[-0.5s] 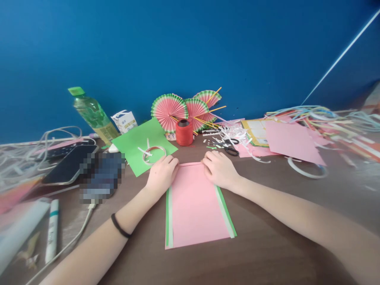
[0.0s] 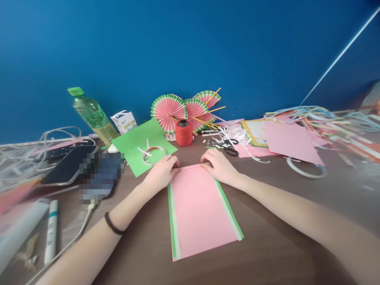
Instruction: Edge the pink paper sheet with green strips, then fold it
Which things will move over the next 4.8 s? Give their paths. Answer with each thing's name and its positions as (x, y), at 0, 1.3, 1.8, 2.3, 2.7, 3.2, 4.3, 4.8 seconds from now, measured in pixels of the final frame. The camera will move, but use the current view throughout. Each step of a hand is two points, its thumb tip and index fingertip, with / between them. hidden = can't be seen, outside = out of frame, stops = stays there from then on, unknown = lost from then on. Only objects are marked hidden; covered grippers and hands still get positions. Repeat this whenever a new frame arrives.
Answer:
pink paper sheet with green edges: (201, 210) (186, 150) (184, 132) (187, 156) (187, 159) stops
left hand: (179, 169)/(178, 170) (168, 149)/(170, 149) (165, 153)/(166, 153) (175, 181)/(174, 185) (180, 183)/(174, 186) (178, 183)/(173, 186) (169, 193)/(164, 187) (169, 191)/(165, 185)
right hand: (201, 165)/(203, 165) (212, 143)/(205, 142) (216, 146)/(209, 144) (211, 174)/(213, 175) (210, 180)/(213, 180) (208, 180)/(212, 182) stops

